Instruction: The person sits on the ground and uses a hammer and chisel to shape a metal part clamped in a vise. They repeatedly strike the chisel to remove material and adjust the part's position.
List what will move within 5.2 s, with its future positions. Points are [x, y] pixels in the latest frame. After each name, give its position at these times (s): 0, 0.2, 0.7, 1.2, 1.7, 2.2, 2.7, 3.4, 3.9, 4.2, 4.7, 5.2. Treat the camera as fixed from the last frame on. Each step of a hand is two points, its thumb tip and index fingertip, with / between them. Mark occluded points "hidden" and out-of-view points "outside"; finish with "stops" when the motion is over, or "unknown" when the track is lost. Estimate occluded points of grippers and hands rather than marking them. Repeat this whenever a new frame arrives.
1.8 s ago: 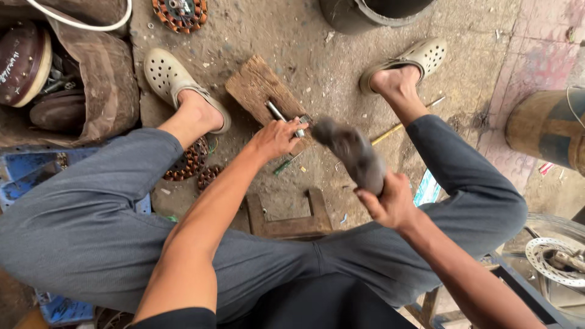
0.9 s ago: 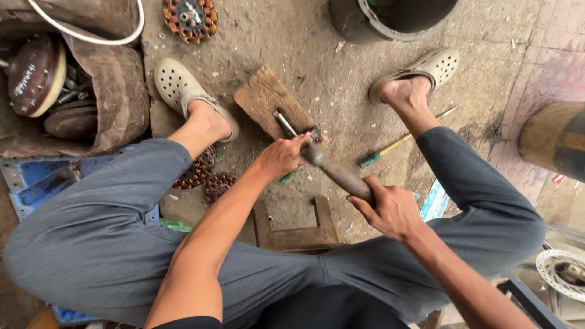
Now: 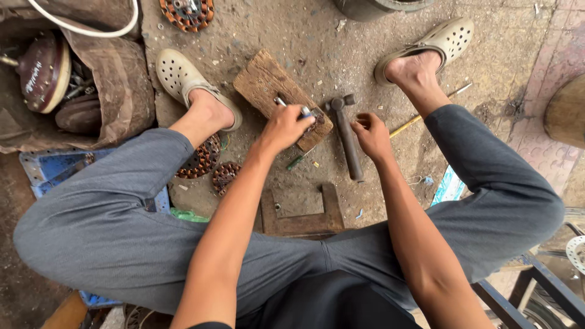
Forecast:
ball-peen hammer: [347, 137] [347, 137] [347, 137] [347, 137] [347, 137] [347, 137] [347, 137] [347, 137] [347, 137] [349, 115] [376, 99] [346, 147]
flat chisel with blue grip: hidden hidden [337, 113] [331, 139] [330, 138] [326, 124] [327, 134] [317, 127] [316, 126] [310, 139] stops
left hand: [313, 121]/[305, 124] [319, 123]/[311, 121] [315, 114]/[315, 92] [301, 139]/[300, 119] [301, 138]/[302, 119] [302, 138]/[301, 118] [301, 137]/[301, 118] [304, 137]/[301, 114] [309, 132]/[313, 116] [310, 141]/[310, 119] [308, 142]/[313, 120] [313, 130]/[319, 109]
right hand: [348, 116]/[356, 107] [332, 136]/[333, 101] [334, 116]/[336, 104] [336, 151]/[329, 148] [326, 145]/[321, 138] [323, 132]/[319, 125] [323, 138]/[320, 130] [320, 134]/[312, 128] [310, 133]/[311, 102] [328, 129]/[351, 121] [366, 122]/[365, 130] [360, 171]/[369, 163]

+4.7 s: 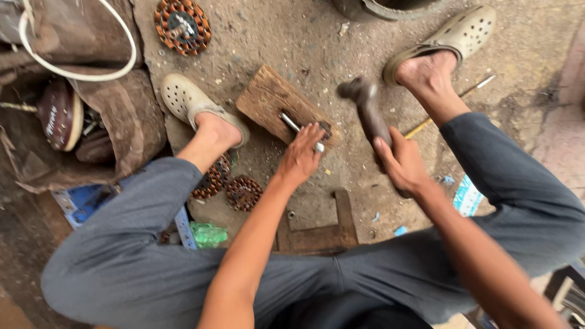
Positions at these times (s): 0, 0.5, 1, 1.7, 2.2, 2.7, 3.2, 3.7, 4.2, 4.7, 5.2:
ball-peen hammer: [376, 128] [352, 168] [372, 178] [366, 117] [349, 122] stops
flat chisel with blue grip: [319, 146] [320, 147] [322, 147] [319, 142] [267, 129] [351, 197] [342, 160] [333, 152] [376, 165] [375, 193] [352, 171]
left hand: [317, 150]/[321, 128] [321, 139]/[326, 117] [319, 141]/[325, 120] [325, 141]/[327, 125] [281, 119]/[279, 122] [340, 196]/[337, 174] [302, 155]/[295, 132] [304, 148]/[299, 130] [300, 149]/[293, 132] [301, 147]/[298, 135] [309, 150]/[303, 137]
right hand: [374, 136]/[374, 141] [368, 190]/[378, 178] [386, 197]/[401, 191] [363, 140]/[380, 130] [343, 133]/[341, 125] [345, 187]/[338, 172] [344, 169]/[345, 154] [339, 160]/[335, 145] [379, 177]/[376, 156] [376, 202]/[375, 185] [352, 180]/[353, 164]

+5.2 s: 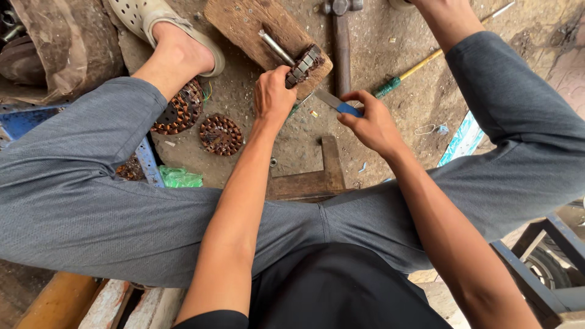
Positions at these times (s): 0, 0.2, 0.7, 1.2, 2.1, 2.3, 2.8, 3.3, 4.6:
flat chisel with blue grip: [342, 107] [331, 96] [321, 90] [332, 89] [354, 87] [366, 93] [377, 111] [381, 114] [365, 111]
left hand: [295, 85]/[289, 70] [295, 86]/[289, 71] [291, 83]/[289, 72] [293, 77]/[288, 71] [294, 87]/[287, 70] [292, 85]/[287, 69] [287, 86]/[280, 65] [287, 84]/[280, 78] [281, 69]/[283, 64]
right hand: [341, 116]/[344, 99] [332, 105]/[334, 92] [320, 96]/[321, 87] [290, 78]/[288, 78] [352, 96]/[358, 84] [364, 107]/[369, 91] [375, 125]/[380, 106] [376, 127]/[381, 108] [362, 126]/[369, 102]

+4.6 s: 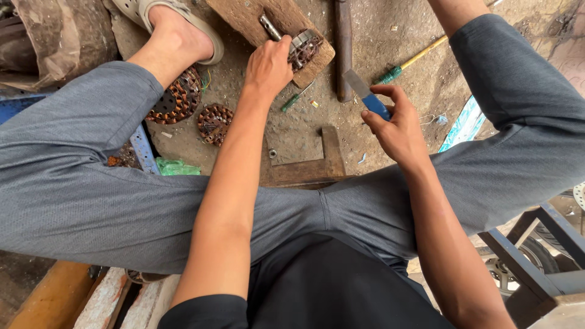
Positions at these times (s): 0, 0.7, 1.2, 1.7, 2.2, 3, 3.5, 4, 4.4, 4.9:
ball-peen hammer: [343, 42] [343, 42] [343, 42] [343, 42] [343, 42] [341, 43] [341, 37] [343, 29] [342, 34] [339, 39]
flat chisel with blue grip: [368, 98] [325, 73] [320, 64] hidden hidden [267, 39] [280, 58] [272, 40] [277, 43] [285, 71]
motor stator with steel shaft: [303, 48] [305, 47] [307, 46] [300, 47] [296, 61] [299, 61] [306, 49] [300, 59] [303, 56] [305, 53]
left hand: [280, 57]/[282, 52] [295, 62]/[295, 33] [295, 58]/[297, 31] [304, 61]/[301, 15] [302, 39]/[307, 51] [291, 56]/[296, 40] [297, 62]/[303, 41] [293, 54]/[296, 46] [297, 55]/[298, 47] [300, 70]/[304, 54]
right hand: [365, 112]/[372, 88] [324, 80]/[324, 62] [318, 64]/[319, 58] [306, 19]/[308, 23] [296, 16]/[301, 34] [330, 71]/[352, 60] [328, 64]/[350, 56] [335, 50]/[343, 60] [303, 75]/[301, 75] [326, 71]/[346, 61]

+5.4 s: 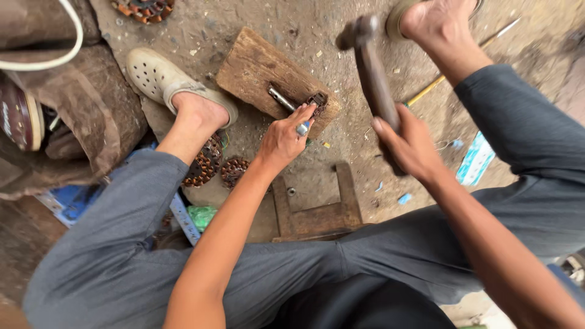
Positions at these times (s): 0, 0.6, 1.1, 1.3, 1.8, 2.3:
ball-peen hammer: [377, 90] [357, 158] [394, 141] [362, 157] [361, 161] [377, 176]
flat chisel with blue grip: [303, 128] [313, 116] [320, 107] stops
left hand: [309, 122]/[313, 103] [314, 112]/[317, 88] [314, 109]/[318, 88] [311, 114]/[317, 90] [319, 113]/[323, 95] [314, 115]/[317, 93]
right hand: [376, 124]/[384, 120] [387, 193]/[396, 165] [400, 188]/[411, 162] [393, 193]/[402, 165] [389, 190]/[399, 170] [390, 212]/[398, 192]

